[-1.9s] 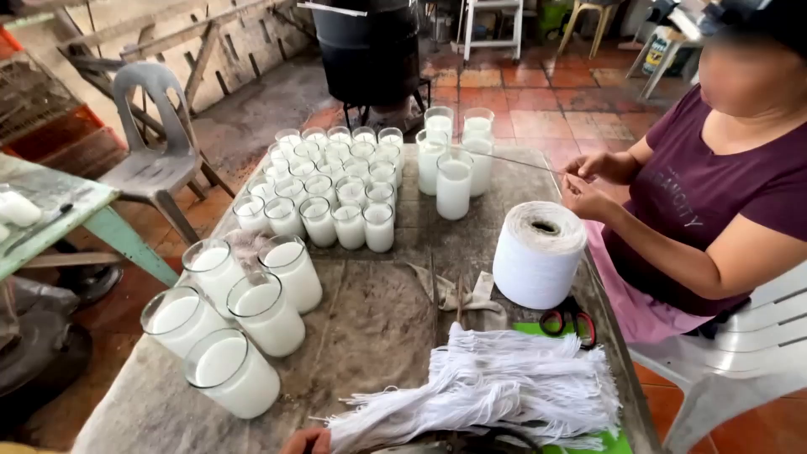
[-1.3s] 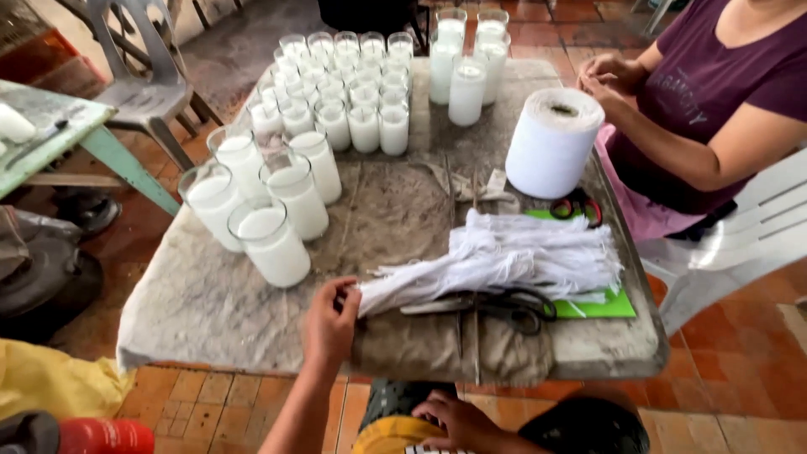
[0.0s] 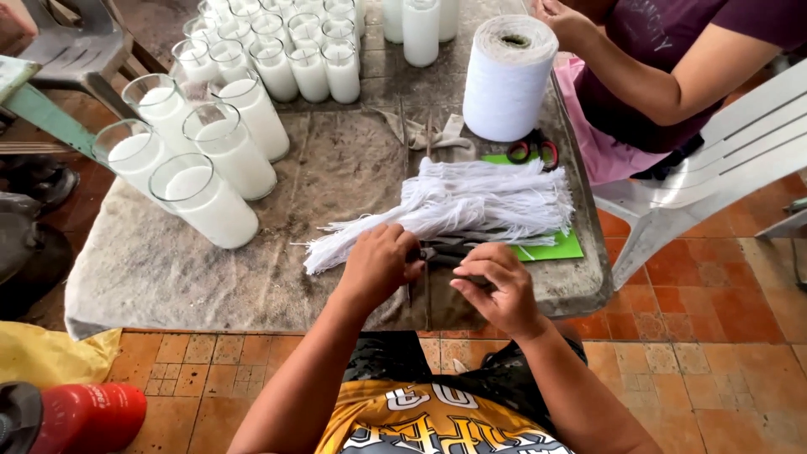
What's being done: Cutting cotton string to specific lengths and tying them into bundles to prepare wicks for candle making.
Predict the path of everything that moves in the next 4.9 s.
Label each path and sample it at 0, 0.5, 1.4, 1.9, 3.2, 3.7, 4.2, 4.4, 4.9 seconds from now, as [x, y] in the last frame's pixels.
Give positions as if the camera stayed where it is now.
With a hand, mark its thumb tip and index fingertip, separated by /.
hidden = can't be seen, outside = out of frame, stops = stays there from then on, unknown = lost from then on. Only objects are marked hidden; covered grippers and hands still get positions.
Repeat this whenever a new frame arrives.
large black-handled scissors: [444, 253] [285, 194] [143, 239] [150, 229] stops
left hand: [420, 265]/[409, 249] [276, 252]/[282, 226] [172, 245]/[144, 235] [212, 209]/[194, 191] [433, 192]/[427, 183] [429, 188]/[424, 181] [418, 200]/[420, 192] [413, 178]/[414, 173] [404, 170]/[405, 170]
right hand: [453, 281]/[456, 270] [484, 258]/[491, 249] [475, 253]/[481, 250] [477, 253]/[482, 247] [475, 253]/[481, 246] [478, 249]/[483, 245] [411, 219]/[424, 172] [406, 201]/[414, 155] [404, 176]/[407, 154]

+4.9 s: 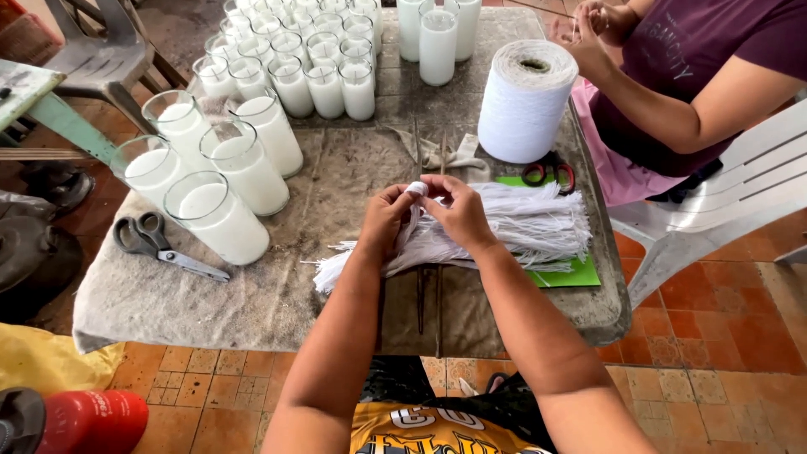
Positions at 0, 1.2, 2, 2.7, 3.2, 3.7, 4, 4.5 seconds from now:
loose bundle of white strings: [353, 262] [353, 262] [353, 262] [362, 255] [362, 207] [307, 220] stops
folded hank of white strings: [492, 230] [492, 228] [490, 229] [488, 207] [476, 228] [469, 228] [470, 230] [474, 223]
left hand: [416, 195]/[418, 194] [417, 192]/[416, 192] [416, 196]/[416, 194] [413, 268]/[401, 223] [361, 211]/[352, 199] [381, 171]/[367, 128] [376, 95]/[366, 54] [428, 244]/[403, 250]
right hand: [416, 201]/[420, 180] [420, 187]/[419, 187] [416, 191]/[418, 183] [582, 160]/[579, 155] [537, 154]/[540, 153] [511, 153]/[511, 157] [513, 153]/[506, 151] [499, 154]/[503, 156]

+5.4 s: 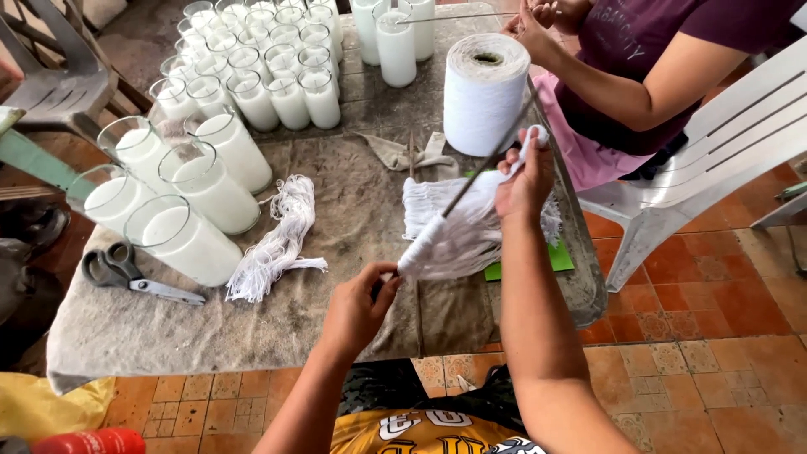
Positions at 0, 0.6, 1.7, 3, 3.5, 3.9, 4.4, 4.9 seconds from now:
folded hank of white strings: [464, 230] [463, 236] [477, 238] [466, 253] [464, 254] [451, 250] [443, 191] [475, 194]
thin brown stick: [444, 217] [442, 219] [482, 254] [407, 248] [462, 236] [447, 238] [410, 169] [400, 209]
left hand: [395, 283]/[397, 272] [394, 292]/[396, 275] [396, 195]/[437, 168] [389, 263]/[391, 249] [427, 270]/[427, 243] [423, 276]/[424, 227] [403, 217]/[405, 162] [401, 221]/[395, 185]
right hand: [536, 138]/[535, 130] [542, 139]/[543, 130] [480, 257]/[469, 254] [553, 209]/[558, 182] [459, 254]/[469, 213] [432, 286]/[472, 209] [457, 245]/[462, 224] [518, 204]/[522, 174]

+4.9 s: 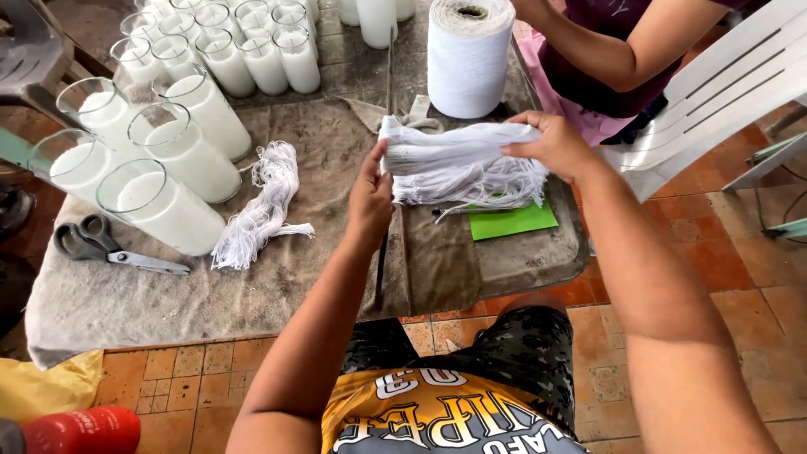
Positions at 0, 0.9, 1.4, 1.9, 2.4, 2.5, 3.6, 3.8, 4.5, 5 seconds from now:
loose bundle of white strings: [261, 208] [261, 208] [261, 208] [261, 208] [261, 208] [261, 208] [261, 208] [261, 208] [261, 208] [270, 189]
folded hank of white strings: [460, 146] [452, 160] [452, 160] [453, 157] [432, 143] [438, 150] [453, 143] [454, 132] [455, 131] [446, 134]
folded hank of white strings: [469, 185] [469, 185] [469, 185] [469, 185] [469, 185] [469, 185] [471, 162] [463, 147] [459, 145] [449, 148]
thin brown stick: [386, 164] [387, 194] [387, 195] [384, 180] [379, 177] [387, 183] [427, 171] [417, 163] [388, 165] [380, 168]
thin brown stick: [403, 212] [403, 212] [403, 212] [403, 212] [403, 212] [403, 212] [434, 170] [425, 162] [394, 165] [389, 167]
ballpoint pen: hidden [464, 212] [479, 214] [479, 214] [479, 214] [479, 214] [479, 214] [479, 214] [467, 210] [478, 205]
left hand: [387, 175]/[380, 139] [398, 199]/[388, 172] [396, 201]/[378, 167] [392, 200]/[373, 156] [388, 205]/[377, 160] [392, 210]/[383, 168] [439, 206]/[413, 148] [428, 193]/[406, 138] [395, 176]/[386, 146] [276, 196]/[265, 167]
right hand: [502, 156]/[506, 126] [456, 215]/[455, 211] [489, 178]/[489, 177] [408, 213]/[423, 129] [453, 138]/[443, 127] [467, 135]/[454, 125] [435, 176]/[438, 106] [477, 151]/[471, 101] [465, 212]/[463, 192] [483, 163]/[478, 151]

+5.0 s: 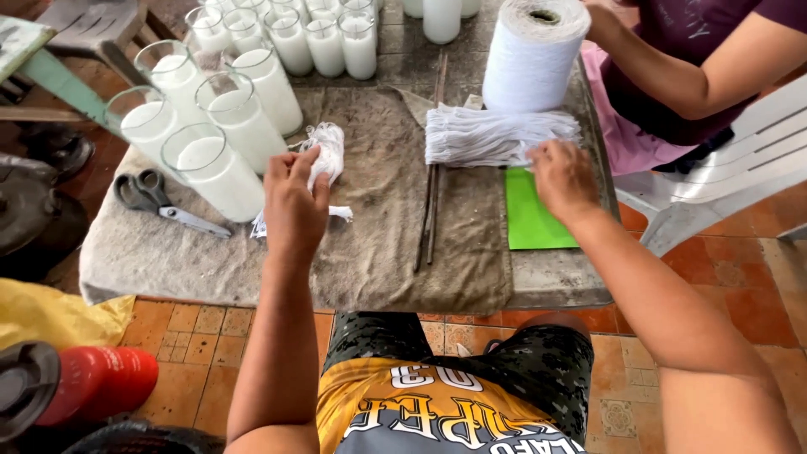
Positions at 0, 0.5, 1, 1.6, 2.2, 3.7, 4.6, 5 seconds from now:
loose bundle of white strings: [318, 170] [311, 174] [344, 160] [353, 177] [350, 175] [339, 164] [326, 157] [326, 157]
thin brown stick: [429, 164] [425, 162] [439, 161] [441, 159] [434, 162] [374, 99] stops
thin brown stick: [438, 164] [434, 162] [451, 161] [453, 159] [447, 162] [389, 102] stops
single white string: hidden hidden hidden hidden hidden [613, 135] [368, 229] [368, 229]
left hand: [324, 178]/[317, 148] [333, 187]/[312, 152] [334, 157]/[345, 106] [315, 155]/[341, 116] [369, 196]/[361, 161] [345, 164]/[345, 134] [382, 158]/[387, 142] [396, 178]/[392, 161]
right hand: [530, 173]/[528, 159] [407, 243]/[411, 229] [442, 223]/[456, 220] [444, 222]/[456, 220] [434, 211]/[440, 205] [693, 16]/[706, 4] [385, 166]/[381, 162] [390, 166]/[387, 159]

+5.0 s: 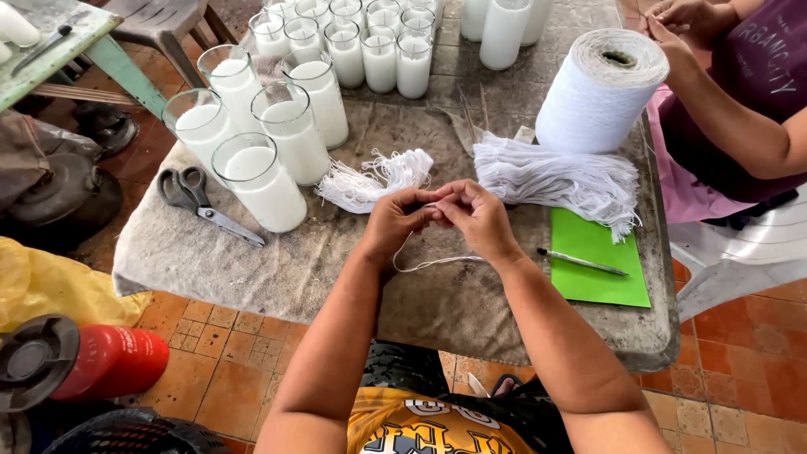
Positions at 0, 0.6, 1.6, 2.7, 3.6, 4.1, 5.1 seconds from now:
single white string: [406, 262] [404, 263] [414, 261] [281, 221] [485, 259] [478, 269] [475, 275]
left hand: [441, 213]/[439, 195] [439, 212]/[436, 196] [442, 197]/[446, 201] [200, 217]/[210, 213] [457, 265]/[456, 273] [381, 255]/[378, 253] [378, 280]/[372, 280]
right hand: [438, 201]/[436, 194] [438, 206]/[440, 182] [442, 202]/[441, 200] outside [547, 240]/[539, 235] [561, 253]/[557, 255] [583, 258]/[578, 246]

